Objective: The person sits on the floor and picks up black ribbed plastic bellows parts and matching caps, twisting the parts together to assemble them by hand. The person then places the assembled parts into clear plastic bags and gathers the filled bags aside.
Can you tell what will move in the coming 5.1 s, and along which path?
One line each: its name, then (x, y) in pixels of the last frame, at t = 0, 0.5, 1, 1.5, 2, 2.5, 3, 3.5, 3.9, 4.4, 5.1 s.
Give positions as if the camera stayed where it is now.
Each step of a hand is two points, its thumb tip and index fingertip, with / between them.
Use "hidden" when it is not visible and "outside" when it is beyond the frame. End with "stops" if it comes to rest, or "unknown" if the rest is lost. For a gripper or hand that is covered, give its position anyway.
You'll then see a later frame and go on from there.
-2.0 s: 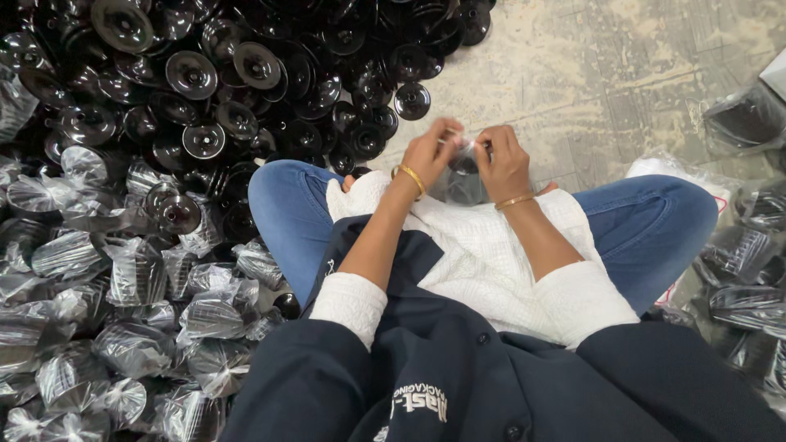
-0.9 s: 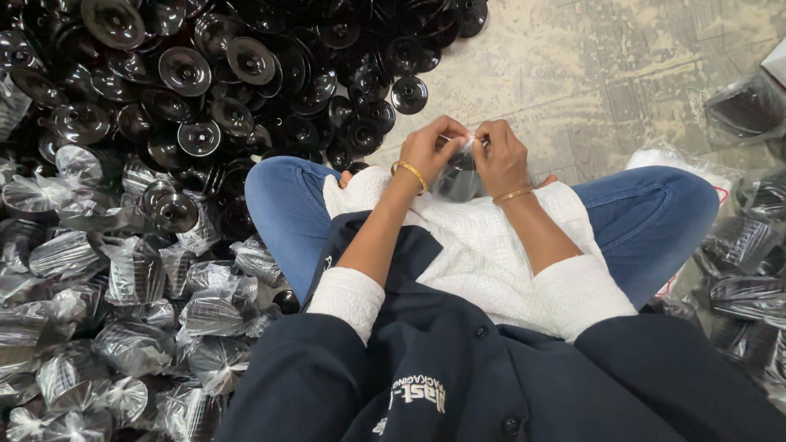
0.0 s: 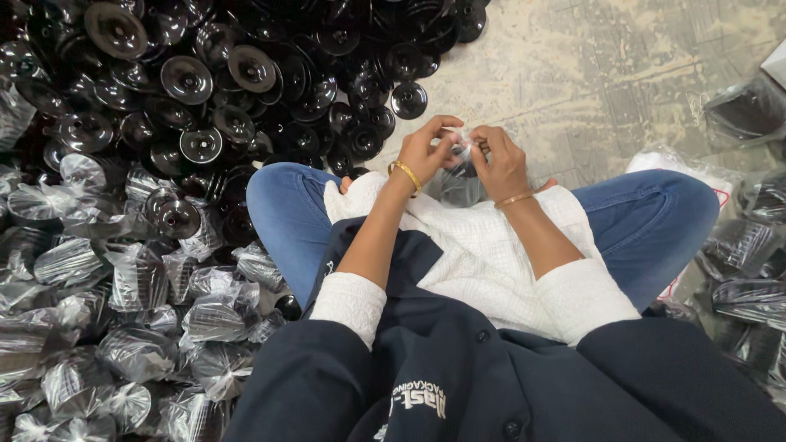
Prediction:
clear plastic bag of stacked black discs: (459, 178) (461, 183) (461, 183) (464, 182) (462, 175) (465, 140) (465, 151) (464, 159) (463, 170) (463, 177) (458, 167)
left hand: (453, 138)/(458, 125) (460, 155)/(458, 151) (463, 155)/(467, 153) (462, 155)/(463, 137) (455, 138)/(459, 136) (446, 132)/(440, 131) (447, 136)/(441, 136) (454, 145)/(453, 139) (463, 161)/(466, 155) (468, 163)/(475, 150) (459, 153)/(458, 148)
right hand: (473, 147)/(477, 136) (470, 148)/(477, 140) (477, 145)/(479, 137) (474, 143)/(482, 137) (473, 145)/(481, 141) (486, 155)/(496, 150) (474, 173)/(481, 173) (476, 156)/(472, 156) (478, 156)/(479, 152) (469, 168)/(465, 162) (474, 156)/(471, 152)

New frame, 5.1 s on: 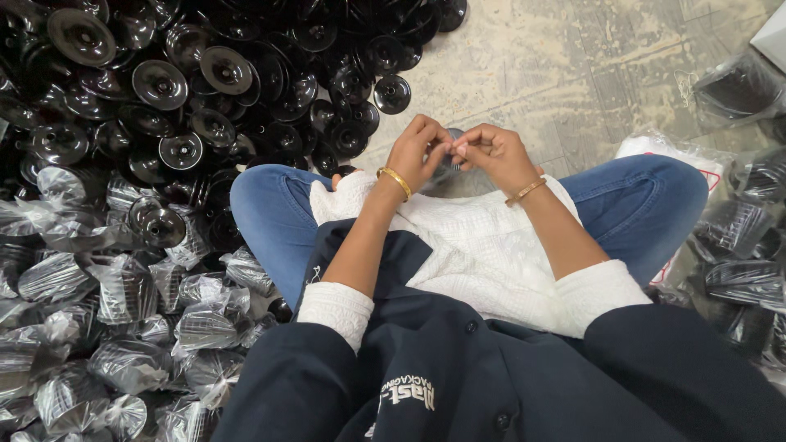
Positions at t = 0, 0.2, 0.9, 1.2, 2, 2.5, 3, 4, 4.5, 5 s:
clear plastic bag of stacked black discs: (447, 160) (458, 136) (455, 141) (454, 148) (451, 167) (453, 162) (457, 141) hidden hidden hidden
left hand: (447, 146)/(446, 140) (449, 150)/(449, 144) (450, 149)/(450, 142) (451, 151)/(449, 143) (453, 142)/(458, 135) (441, 145)/(438, 136) (438, 141)/(436, 135) (398, 148)/(349, 103) (399, 151)/(359, 94) (338, 122)/(319, 88)
right hand: (463, 147)/(459, 144) (466, 143)/(465, 137) (462, 153)/(460, 148) (464, 151)/(465, 144) (464, 148)/(460, 138) (463, 145)/(463, 141) (449, 173)/(461, 122) (478, 145)/(481, 115) (444, 163)/(442, 139) (432, 172)/(416, 126)

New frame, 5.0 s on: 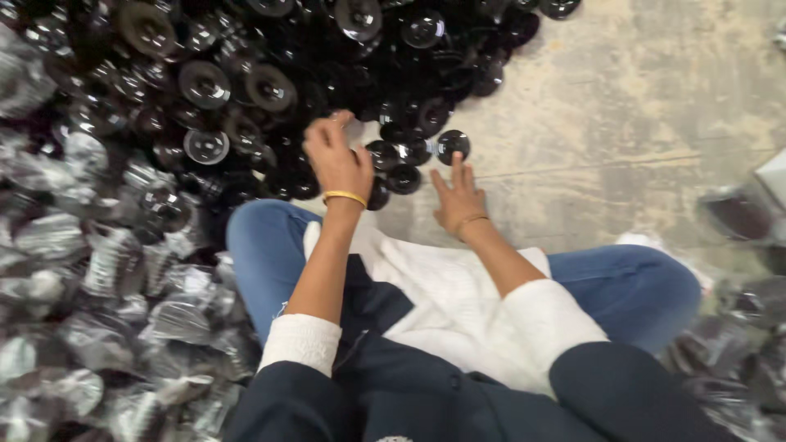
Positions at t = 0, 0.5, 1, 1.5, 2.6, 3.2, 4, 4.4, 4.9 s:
stack of glossy black discs: hidden hidden hidden hidden (379, 136) (356, 142) (414, 158) (410, 170) (403, 167)
glossy black plastic disc: (453, 147) (453, 147) (453, 147) (453, 147) (453, 147) (453, 147) (453, 147) (453, 147) (469, 171)
left hand: (359, 150)/(349, 116) (308, 109)/(255, 100) (385, 103)/(360, 64) (361, 120)/(340, 93) (393, 126)/(379, 113) (354, 134)/(343, 131) (418, 175)/(410, 130) (421, 177)/(416, 144) (422, 182)/(412, 145)
right hand: (437, 214)/(432, 169) (447, 218)/(446, 170) (452, 208)/(449, 163) (468, 194)/(465, 182) (467, 198)/(462, 186) (403, 141)/(393, 117) (431, 174)/(433, 158) (428, 190)/(424, 174) (480, 191)/(486, 158)

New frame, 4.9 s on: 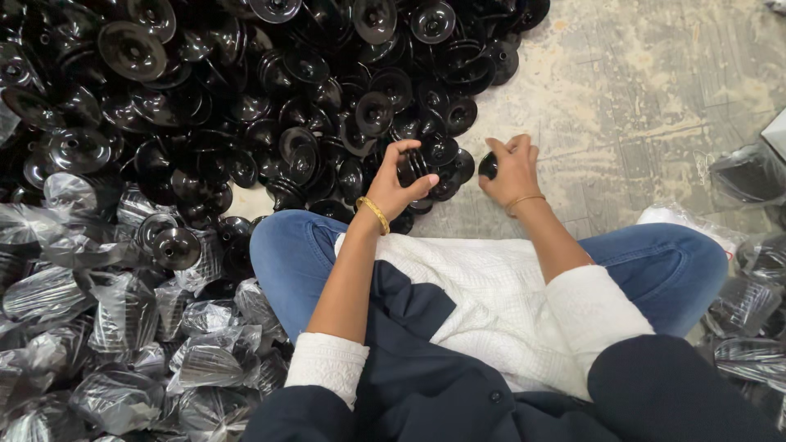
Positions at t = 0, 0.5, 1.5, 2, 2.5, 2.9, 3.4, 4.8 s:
stack of glossy black discs: (413, 166) (412, 161) (409, 163) (402, 161) (407, 173) (403, 162) (394, 164) (408, 153)
glossy black plastic disc: (491, 165) (428, 158) hidden hidden hidden hidden hidden hidden
glossy black plastic disc: hidden hidden (440, 149) (445, 141) (426, 169) hidden hidden hidden
glossy black plastic disc: hidden hidden hidden (460, 185) (460, 185) (460, 185) (471, 166) hidden
glossy black plastic disc: hidden hidden hidden hidden hidden (426, 173) (442, 173) hidden
left hand: (435, 179)/(419, 142) (429, 171)/(412, 134) (420, 173)/(409, 136) (422, 169)/(405, 137) (418, 174)/(412, 144) (413, 164)/(404, 135) (398, 157)/(395, 135) (397, 147)/(402, 124)
right hand: (486, 180)/(489, 146) (443, 154)/(423, 152) (435, 178)/(431, 164) (456, 154)/(453, 141) (436, 185)/(427, 165) (440, 192)/(434, 161) (470, 168)/(478, 156) (431, 147)/(425, 127)

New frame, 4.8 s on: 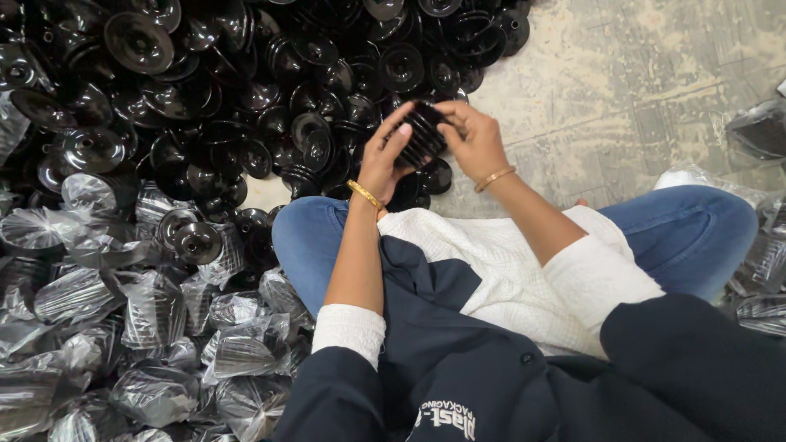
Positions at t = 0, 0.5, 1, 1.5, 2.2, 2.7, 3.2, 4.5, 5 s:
stack of glossy black discs: (419, 134) (417, 135) (423, 137) (427, 145) (423, 130) (429, 144) (436, 150) (425, 144) (426, 144)
left hand: (408, 128)/(411, 105) (392, 122)/(403, 105) (395, 129)/(412, 106) (405, 133)/(420, 112) (391, 128)/(410, 102) (403, 131)/(426, 111) (419, 139)/(436, 118) (392, 116)/(425, 111) (395, 117)/(426, 111)
right hand: (442, 126)/(434, 106) (455, 133)/(454, 115) (457, 134)/(439, 113) (464, 149)/(447, 131) (461, 121)/(451, 104) (474, 138)/(463, 120) (471, 139)/(460, 127) (452, 146)/(448, 116) (444, 153)/(449, 104)

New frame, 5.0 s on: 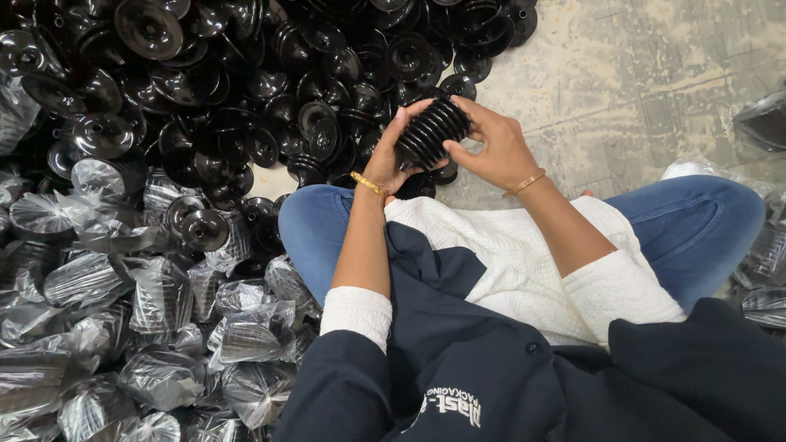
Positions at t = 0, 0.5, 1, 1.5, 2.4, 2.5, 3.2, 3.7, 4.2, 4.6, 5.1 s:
stack of glossy black discs: (432, 133) (434, 132) (511, 126) (546, 48) stops
clear plastic bag of stacked black discs: hidden hidden hidden hidden (282, 266) (280, 266) (253, 226) stops
left hand: (401, 107)/(432, 102) (398, 107)/(429, 103) (400, 109)/(424, 101) (346, 110)/(357, 91) (333, 255)/(313, 228) (334, 255)/(307, 225) (345, 189)/(316, 163) (379, 218)/(352, 196) (254, 246)/(271, 217) (275, 331)/(330, 283) outside/(324, 362)
right hand: (449, 144)/(455, 94) (442, 153)/(455, 87) (490, 142)/(526, 100) (480, 154)/(481, 136) (495, 174)/(520, 148) (495, 178)/(518, 148) (480, 180)/(497, 150) (473, 215)/(470, 190) (416, 251)/(418, 246) (422, 276)/(399, 277) (389, 250)/(391, 240)

